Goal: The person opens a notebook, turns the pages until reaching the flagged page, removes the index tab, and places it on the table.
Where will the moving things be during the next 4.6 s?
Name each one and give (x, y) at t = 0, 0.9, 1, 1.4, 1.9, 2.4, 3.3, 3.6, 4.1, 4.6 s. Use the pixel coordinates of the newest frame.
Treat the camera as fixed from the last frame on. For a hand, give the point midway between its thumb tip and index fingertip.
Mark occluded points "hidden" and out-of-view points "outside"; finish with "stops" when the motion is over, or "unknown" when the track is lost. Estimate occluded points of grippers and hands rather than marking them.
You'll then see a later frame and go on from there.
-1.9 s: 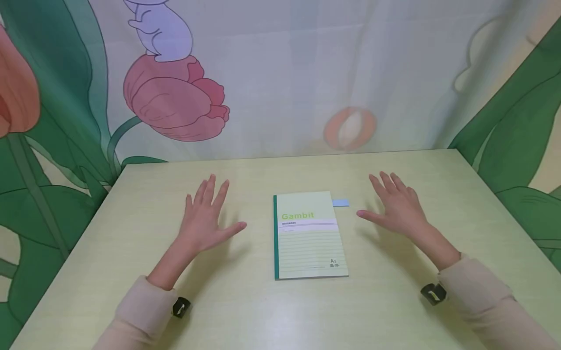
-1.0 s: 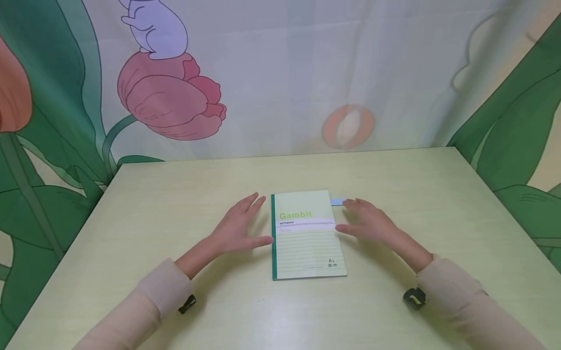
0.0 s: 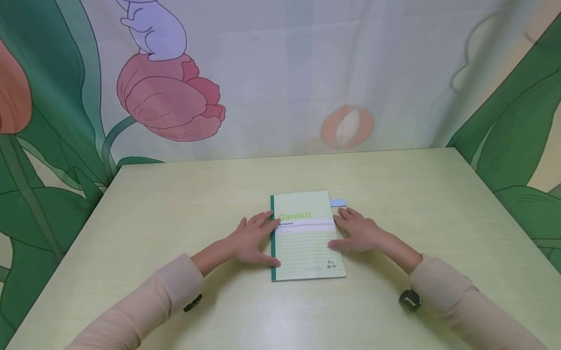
light green lined notebook: (306, 235) (306, 233) (307, 233) (306, 233) (305, 234) (304, 233) (300, 235) (300, 235) (298, 234) (293, 234)
right hand: (328, 224) (323, 216) (323, 215) (323, 205) (318, 200) (313, 198) (283, 205) (278, 208) (290, 210) (302, 212)

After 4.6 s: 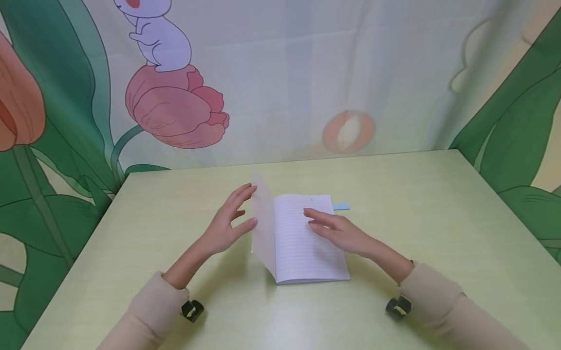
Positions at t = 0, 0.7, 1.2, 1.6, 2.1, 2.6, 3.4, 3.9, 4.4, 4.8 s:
light green lined notebook: (296, 236) (289, 235) (283, 235) (280, 236) (277, 236) stops
left hand: (260, 200) (244, 204) (235, 209) (230, 213) (226, 216) (225, 226) (223, 222) (221, 216) (229, 233) (229, 235)
right hand: (305, 215) (319, 228) (321, 235) unknown

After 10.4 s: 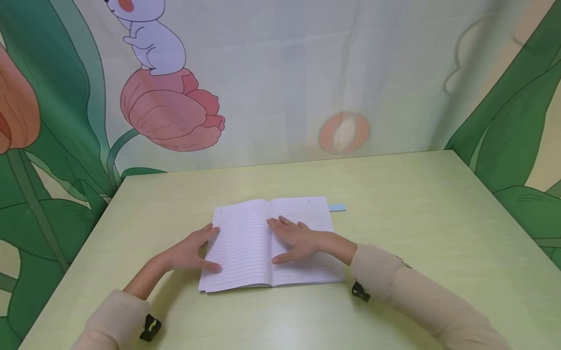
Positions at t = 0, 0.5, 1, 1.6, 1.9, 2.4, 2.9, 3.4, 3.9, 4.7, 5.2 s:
right hand: (271, 234) (305, 215) unknown

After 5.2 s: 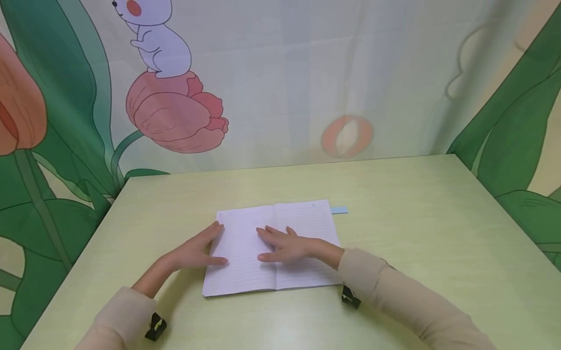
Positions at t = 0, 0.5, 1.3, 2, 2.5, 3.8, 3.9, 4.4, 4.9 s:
right hand: (261, 237) (293, 227) unknown

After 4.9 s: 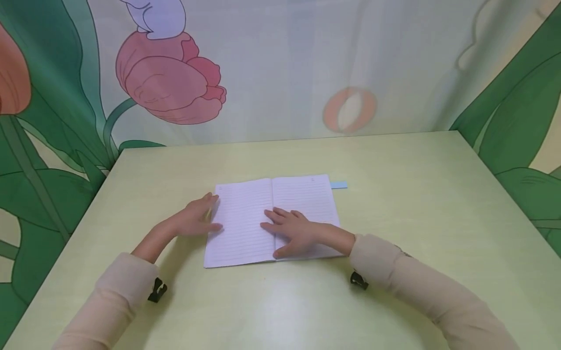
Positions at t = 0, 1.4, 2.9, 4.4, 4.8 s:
left hand: (224, 207) (227, 218) (230, 218) (216, 185) (223, 202)
right hand: (268, 234) (314, 196) (317, 193) (264, 205) (263, 216)

